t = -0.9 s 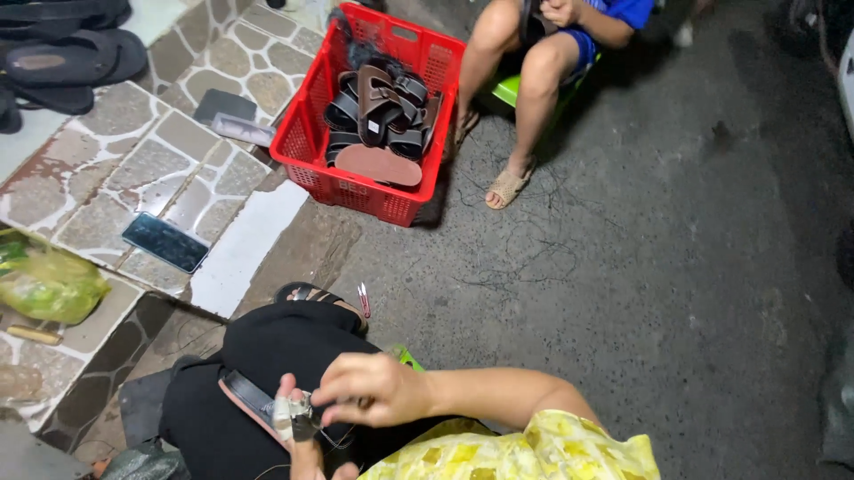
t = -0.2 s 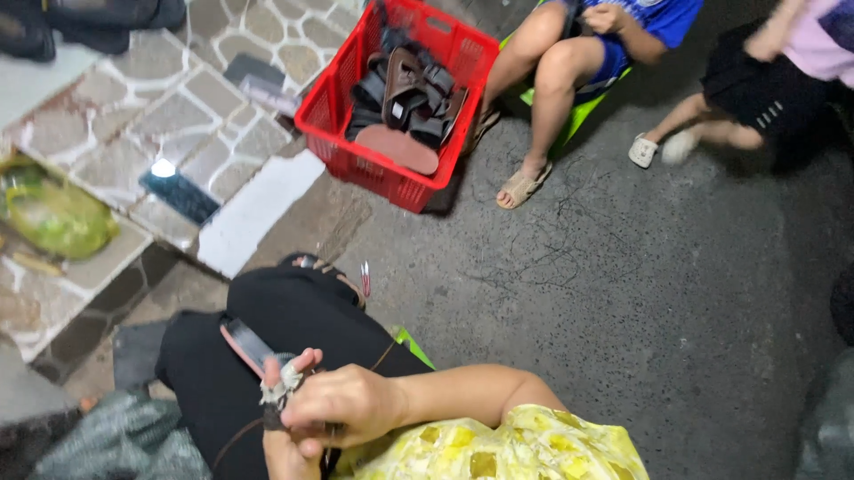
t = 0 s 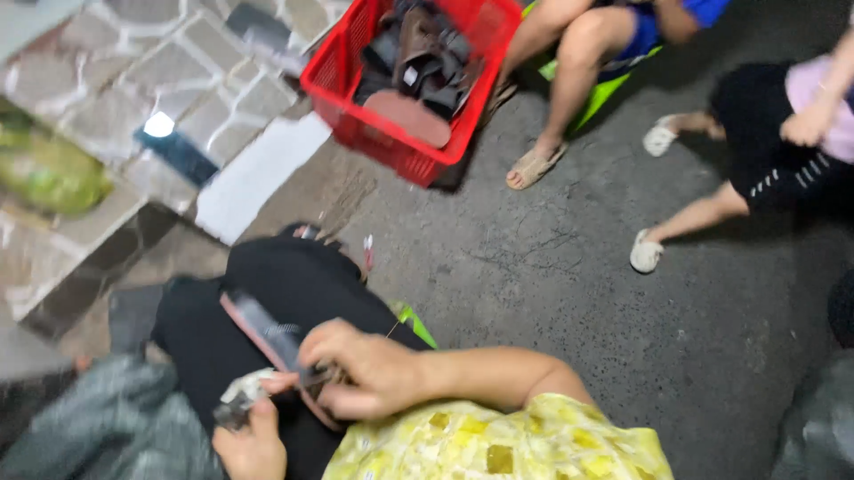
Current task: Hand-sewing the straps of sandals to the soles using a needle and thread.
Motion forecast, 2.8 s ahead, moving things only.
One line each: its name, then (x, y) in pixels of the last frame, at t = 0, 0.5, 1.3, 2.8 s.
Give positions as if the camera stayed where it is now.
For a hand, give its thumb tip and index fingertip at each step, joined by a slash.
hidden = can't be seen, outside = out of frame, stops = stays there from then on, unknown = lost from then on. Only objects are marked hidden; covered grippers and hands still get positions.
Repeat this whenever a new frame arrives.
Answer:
black sandal with pinkish-brown sole: (282, 357) (272, 349) (289, 336) (275, 338)
sewing awl needle: hidden (319, 376) (331, 358) (328, 349)
brown thread: (250, 402) (271, 397) (218, 440) (206, 436)
left hand: (258, 402)/(274, 380) (300, 400)/(250, 356) (326, 382)/(281, 344) (314, 391)/(304, 389)
right hand: (324, 382)/(304, 358) (331, 366)/(298, 367) (343, 362)/(316, 354) (347, 349)/(341, 350)

